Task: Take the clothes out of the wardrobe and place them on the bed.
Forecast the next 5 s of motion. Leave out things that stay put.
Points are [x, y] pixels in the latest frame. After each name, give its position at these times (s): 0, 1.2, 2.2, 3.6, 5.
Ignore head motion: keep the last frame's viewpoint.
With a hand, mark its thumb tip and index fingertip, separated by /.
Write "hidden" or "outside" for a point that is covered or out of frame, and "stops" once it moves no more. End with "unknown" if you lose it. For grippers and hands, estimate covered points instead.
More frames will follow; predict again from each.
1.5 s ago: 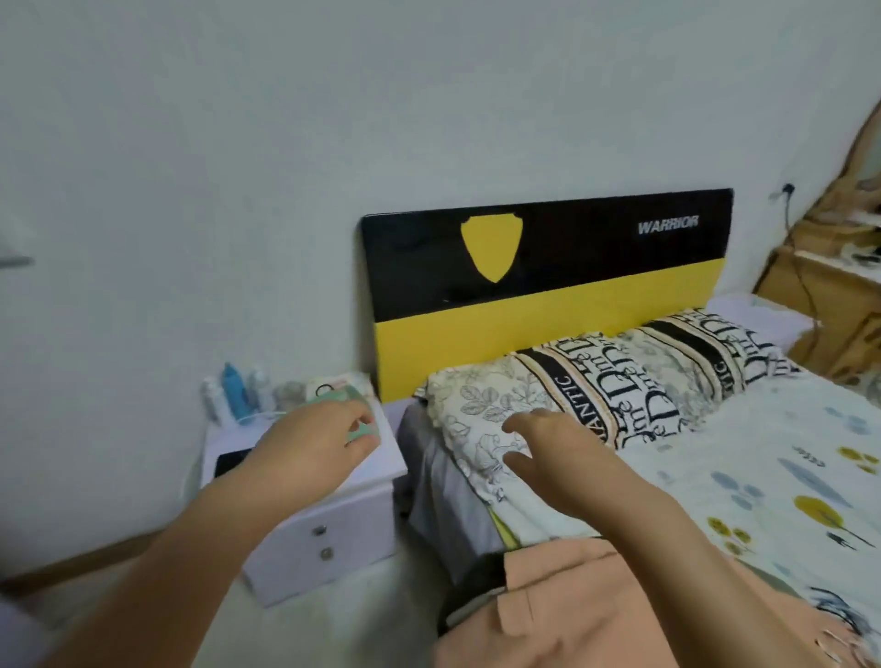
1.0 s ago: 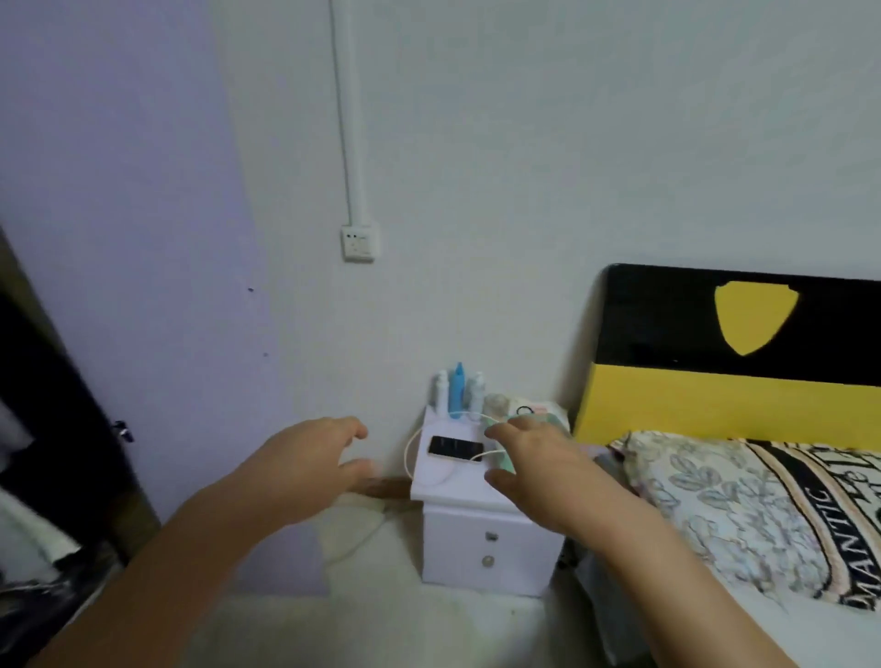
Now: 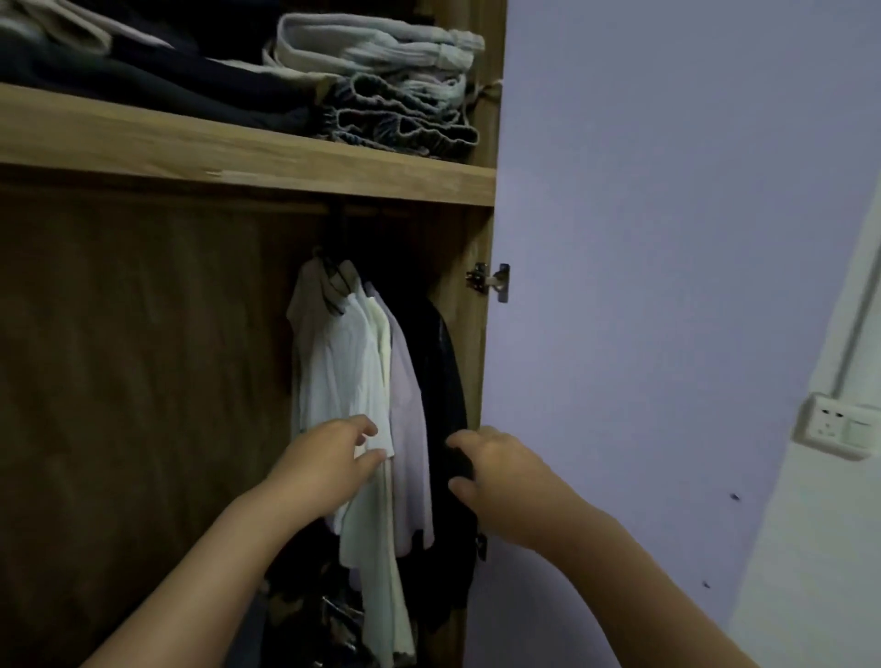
white T-shirt on a black hanger: [335, 379] [308, 380] [415, 452] hidden hidden
left hand: [385, 444]/[381, 422] [276, 316]/[277, 299] [354, 310]/[358, 285] unknown
right hand: [447, 469]/[443, 431] [302, 318]/[305, 300] [491, 404]/[453, 378] unknown

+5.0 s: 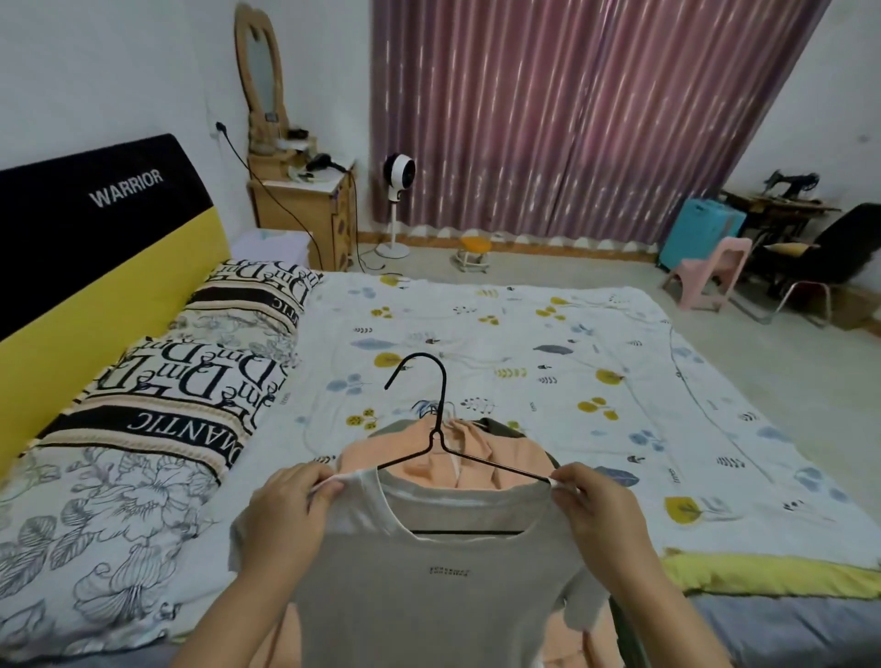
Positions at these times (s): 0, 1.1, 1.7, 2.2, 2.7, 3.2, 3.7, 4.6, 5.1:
white T-shirt on a black hanger: [434, 592] [430, 506] [412, 544] stops
left hand: [331, 480]/[332, 489] [390, 422]/[380, 416] [404, 434]/[397, 433] [347, 470]/[341, 457] [164, 612]/[124, 566] unknown
right hand: [553, 487]/[546, 483] [484, 422]/[476, 421] [450, 429]/[441, 421] [401, 447]/[391, 427] [286, 533]/[258, 493] outside unknown

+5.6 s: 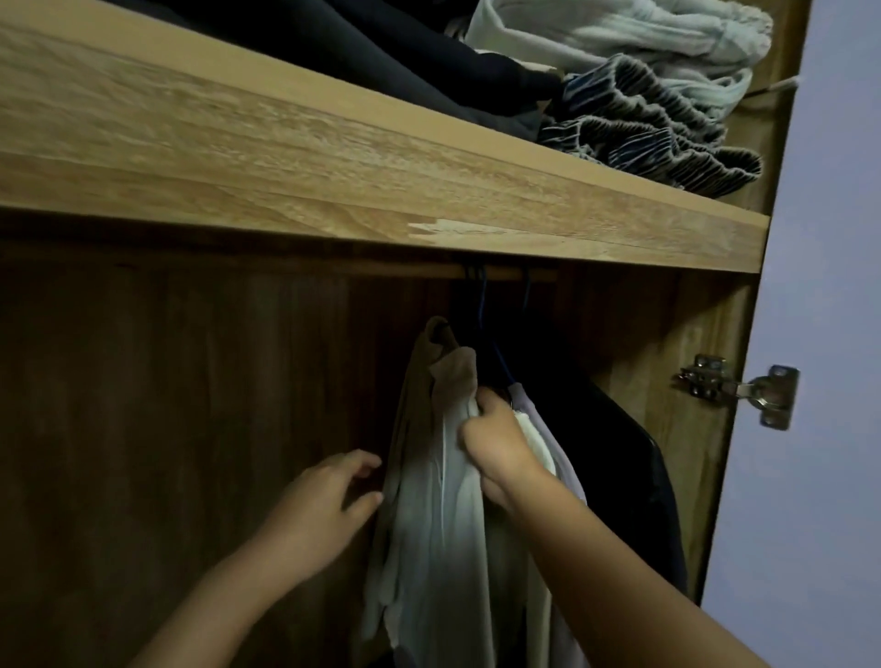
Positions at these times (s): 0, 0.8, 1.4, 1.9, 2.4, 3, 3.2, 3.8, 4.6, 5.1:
pale green zip jacket on a black hanger: [443, 510] [449, 514] [483, 592] outside outside hidden hidden hidden hidden hidden
left hand: [383, 484]/[390, 443] [376, 475]/[387, 453] [346, 471]/[352, 423] [705, 656]/[625, 654] outside unknown
right hand: [453, 410]/[441, 396] [489, 418]/[473, 351] [679, 591]/[571, 483] unknown

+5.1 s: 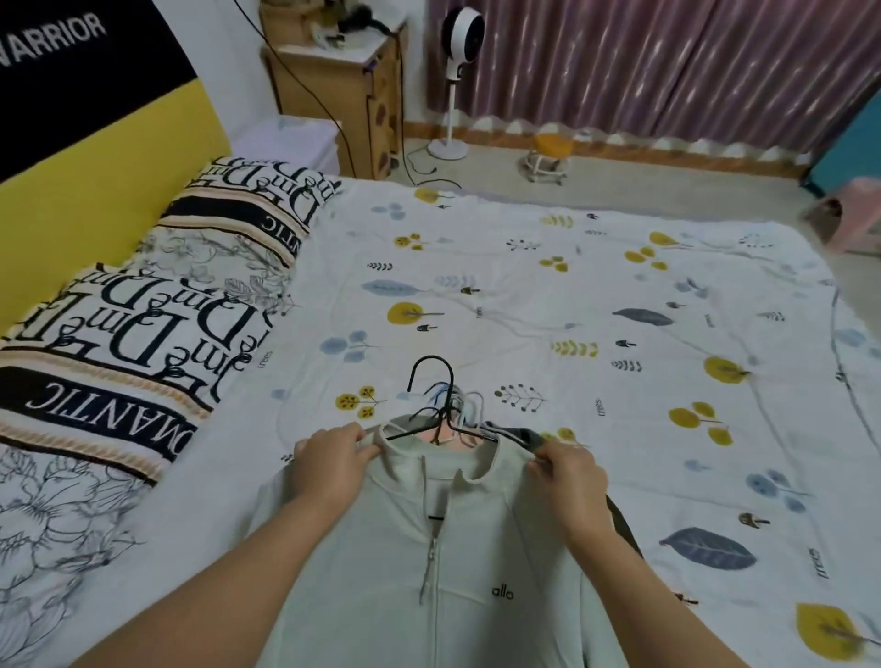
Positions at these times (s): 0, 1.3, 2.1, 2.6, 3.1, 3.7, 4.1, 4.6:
pale green zip jacket on a black hanger: [434, 578] outside stops
left hand: [375, 434]/[360, 442] outside unknown
right hand: [535, 456]/[532, 453] outside unknown

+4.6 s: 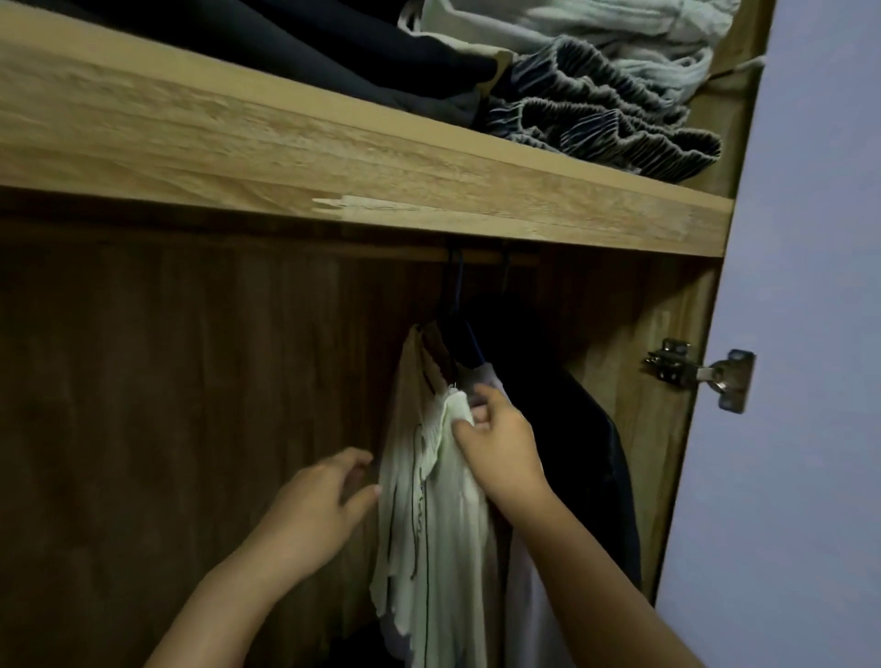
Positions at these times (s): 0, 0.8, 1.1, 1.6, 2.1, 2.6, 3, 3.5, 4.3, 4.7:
cream lace-up knit top on a black hanger: [434, 523] [437, 514] [528, 637] outside hidden hidden hidden hidden hidden hidden
left hand: [383, 481]/[381, 440] [360, 447]/[368, 421] [394, 477]/[396, 438] outside unknown
right hand: [460, 420]/[456, 394] [508, 463]/[483, 408] [759, 654]/[670, 593] outside unknown

